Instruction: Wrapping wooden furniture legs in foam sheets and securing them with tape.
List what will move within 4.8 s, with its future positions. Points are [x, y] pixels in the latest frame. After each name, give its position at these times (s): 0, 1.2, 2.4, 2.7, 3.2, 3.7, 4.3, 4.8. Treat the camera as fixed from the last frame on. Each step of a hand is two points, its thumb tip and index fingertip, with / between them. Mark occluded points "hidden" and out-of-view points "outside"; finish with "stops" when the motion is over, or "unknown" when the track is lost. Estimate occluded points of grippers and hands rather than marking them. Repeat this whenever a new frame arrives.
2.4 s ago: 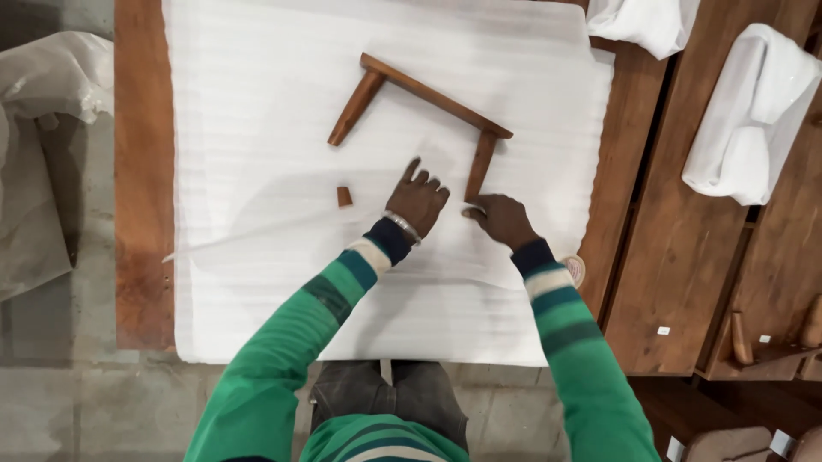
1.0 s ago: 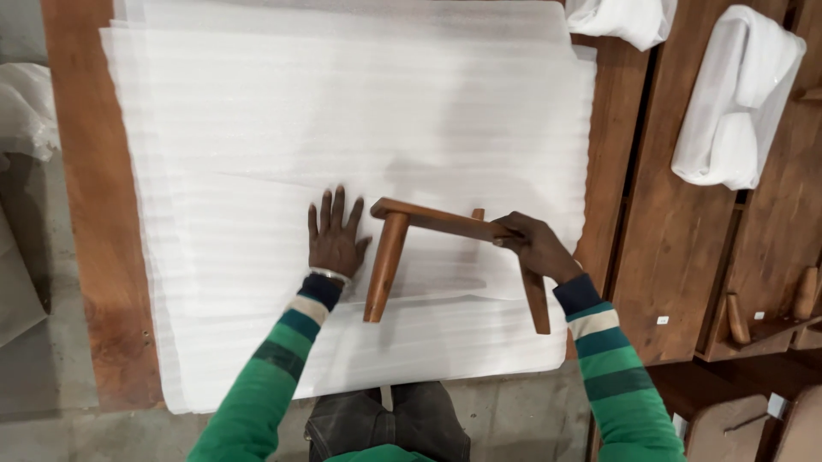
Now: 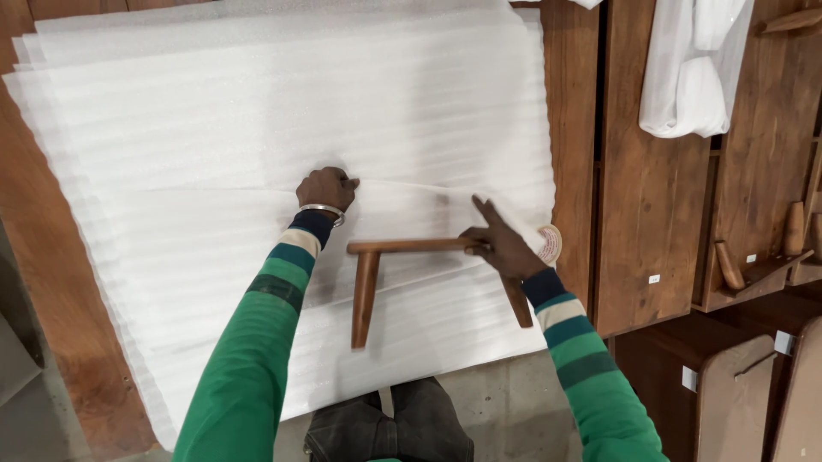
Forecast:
wooden two-legged frame: [430, 246] [387, 190] [386, 193] [386, 195] stops
white foam wrapping sheet: [347, 212] [352, 220] [352, 220] [356, 200] [348, 165] [373, 221] [360, 220] [364, 216]
left hand: [355, 182]/[345, 188] [355, 232]/[351, 204] [350, 240]/[342, 224] [351, 244]/[345, 226] [348, 241]/[341, 227] [360, 230]/[361, 191] [389, 317]/[393, 312] [401, 296]/[384, 284]
right hand: [472, 252]/[472, 200] [454, 196]/[458, 174] [542, 225]/[558, 201] [535, 185]/[543, 179] [529, 47]/[520, 30] [591, 236]/[576, 237] [487, 241]/[483, 226] [415, 276]/[405, 268]

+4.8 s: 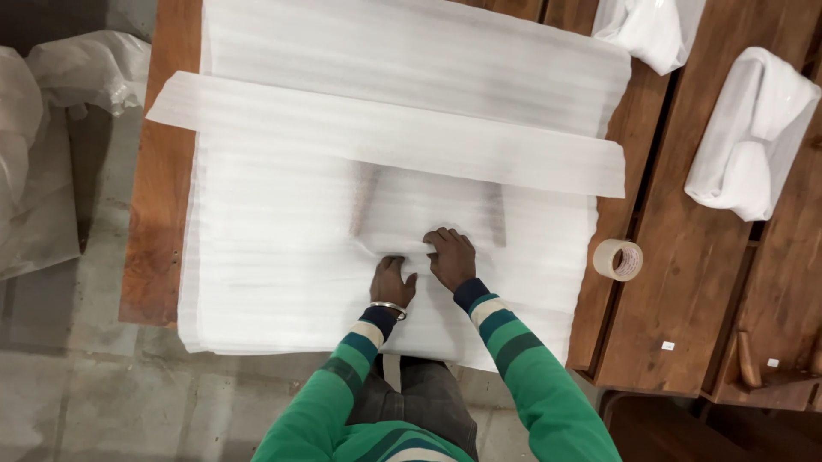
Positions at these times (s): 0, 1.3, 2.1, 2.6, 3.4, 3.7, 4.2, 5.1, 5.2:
wooden two-legged frame: [430, 180] [424, 177] [437, 182] [418, 159] stops
white foam wrapping sheet: [405, 199] [414, 213] [407, 228] [371, 233] [378, 223] [410, 218] [439, 196] [392, 206] [392, 206]
roll of clear tape: [618, 259] [618, 259] [618, 259] [618, 259] [618, 259] [618, 259] [607, 252] [355, 208] [354, 208]
left hand: [414, 275]/[402, 258] [354, 247]/[356, 250] [317, 249]/[310, 264] [316, 244]/[301, 239] [290, 223]/[271, 230] [397, 242]/[386, 222] [411, 227]/[385, 201] [382, 253]/[383, 243] [333, 248]/[332, 241]
right hand: [435, 254]/[429, 242] [471, 262]/[465, 261] [315, 206]/[318, 159] [304, 232]/[297, 227] [316, 237]/[308, 225] [400, 252]/[398, 238] [588, 267]/[611, 247] [360, 219]/[361, 208] [357, 219]/[361, 209]

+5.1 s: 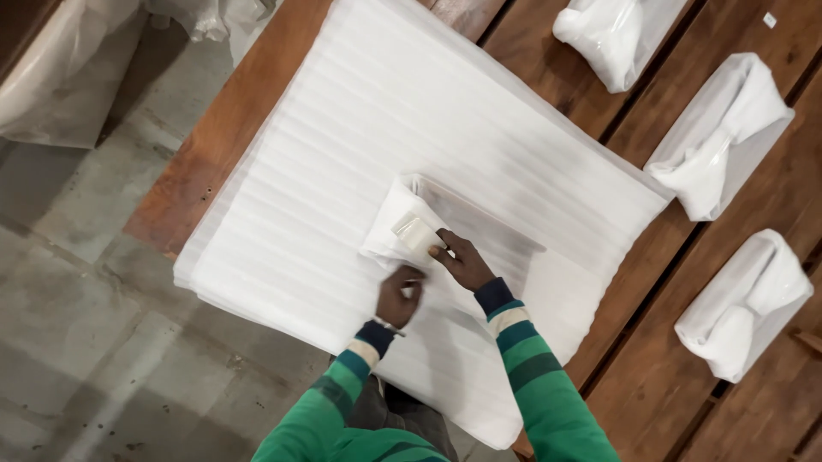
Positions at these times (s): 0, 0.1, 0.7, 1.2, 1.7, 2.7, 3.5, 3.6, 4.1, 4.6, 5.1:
white foam wrapping sheet: [469, 250] [469, 250] [469, 250] [470, 245] [482, 248] [517, 260] [512, 261] [515, 266] [504, 267] [490, 251] [455, 240]
roll of clear tape: [417, 236] [417, 236] [447, 248] [450, 252] [480, 255] [484, 265] [484, 265] [484, 265] [484, 265] [484, 265] [472, 251]
left hand: [423, 286]/[427, 277] [387, 263]/[385, 256] [381, 209]/[382, 218] [412, 226]/[397, 207] [446, 241]/[430, 205] [531, 330]/[544, 311] [510, 326]/[516, 312] [511, 324]/[516, 313] [516, 322]/[514, 314] [508, 313]/[492, 287] [481, 278]/[475, 284]
right hand: [431, 249]/[431, 240] [429, 249]/[431, 241] [427, 248]/[442, 240] [438, 256]/[451, 255] [470, 275]/[477, 253] [528, 317]/[527, 305] [537, 310]/[537, 293] [537, 319]/[540, 301] [551, 319]/[572, 310] [500, 283]/[510, 280] [463, 270]/[469, 235]

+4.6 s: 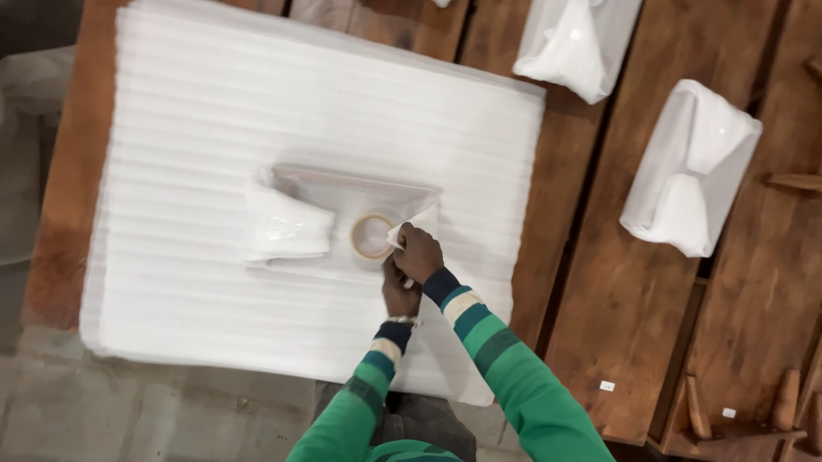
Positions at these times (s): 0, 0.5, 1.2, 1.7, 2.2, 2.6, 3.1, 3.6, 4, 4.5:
wooden two-legged frame: [357, 181] [357, 181] [357, 181] [357, 181] [357, 181] [357, 181] [357, 181] [357, 181] [357, 181] [376, 189]
white foam wrapping sheet: [344, 227] [339, 225] [335, 230] [337, 225] [340, 228] [343, 222] [341, 226] [349, 225] [348, 225] [365, 241]
roll of clear tape: [374, 237] [346, 231] [440, 250] [434, 241] [437, 239] [470, 239] [471, 247] [544, 291] [561, 286] [561, 286]
left hand: [423, 273]/[400, 254] [397, 248]/[397, 255] [375, 245]/[380, 255] [430, 277]/[420, 239] [352, 247]/[332, 224] [435, 250]/[434, 229] [438, 243]/[439, 241] [442, 276]/[431, 246] [405, 244]/[391, 216] [262, 207]/[267, 214]
right hand: [396, 249]/[405, 241] [342, 255]/[329, 218] [425, 261]/[430, 261] [428, 246]/[425, 242] [426, 247]/[430, 243] [444, 251]/[451, 224] [448, 250]/[444, 249] [523, 289]/[528, 270] [491, 267]/[512, 249] [435, 245]/[434, 245]

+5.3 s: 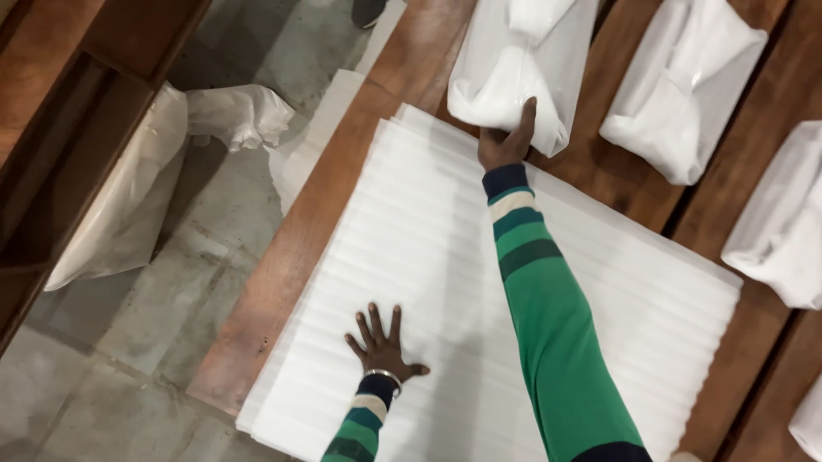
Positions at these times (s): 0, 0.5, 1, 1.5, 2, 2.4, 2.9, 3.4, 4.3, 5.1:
white foam wrapping sheet: [520, 64] [475, 36] [475, 36] [475, 36] [475, 36] [475, 36] [475, 36] hidden hidden hidden
stack of white foam sheets: [482, 321] [482, 321] [482, 321] [482, 321] [501, 336] [457, 331] [533, 396] [640, 432] [665, 438] [499, 333]
left hand: [431, 371]/[394, 306] [422, 368]/[383, 304] [412, 354]/[393, 299] outside/[559, 452] outside/[501, 429] outside/[491, 434] outside outside outside [425, 451]/[398, 445]
right hand: [530, 104]/[515, 99] [500, 246]/[492, 232] outside outside outside/[623, 458] [557, 459]/[554, 436] outside outside outside outside

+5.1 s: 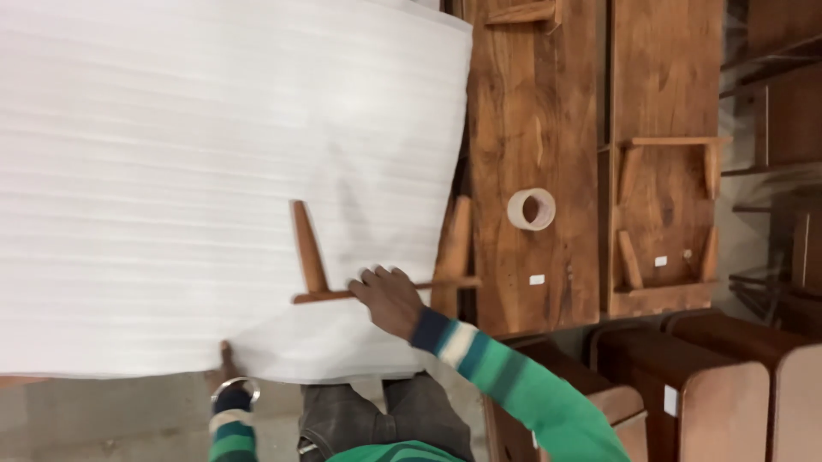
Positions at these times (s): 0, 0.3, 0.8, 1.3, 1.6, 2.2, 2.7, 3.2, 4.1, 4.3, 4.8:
stack of white foam sheets: [225, 186] [255, 178] [262, 171] [260, 166] [270, 175] [291, 179] [260, 174] stops
wooden two-legged frame: [385, 289] [286, 233] [272, 222] [254, 239] [254, 239] [254, 239] [254, 239] [254, 239] [254, 239] [254, 239] hidden
white foam wrapping sheet: hidden hidden hidden [259, 172] [249, 183] [205, 213] [277, 188] [263, 167] [281, 181] [256, 204] [228, 204]
wooden two-legged frame: [533, 13] [533, 13] [533, 13] [533, 13] [533, 13] [533, 13] [533, 13] [533, 13] outside outside [218, 150]
left hand: [227, 337]/[214, 350] [272, 338]/[278, 352] [239, 352]/[247, 361] [243, 348]/[254, 349] [258, 352]/[267, 356] [256, 363]/[263, 373] [244, 330]/[234, 304] [292, 247]/[275, 215] [279, 243]/[258, 211] [264, 252]/[239, 224] [244, 256]/[223, 228]
right hand: [370, 296]/[354, 286] [253, 239]/[238, 226] [256, 227]/[249, 216] [229, 341]/[210, 305] [249, 358]/[241, 330] [208, 176]/[197, 174] [277, 139]/[280, 138] [549, 35]/[562, 35] [574, 34]/[565, 44] [496, 93]/[487, 95] [278, 189]/[288, 193]

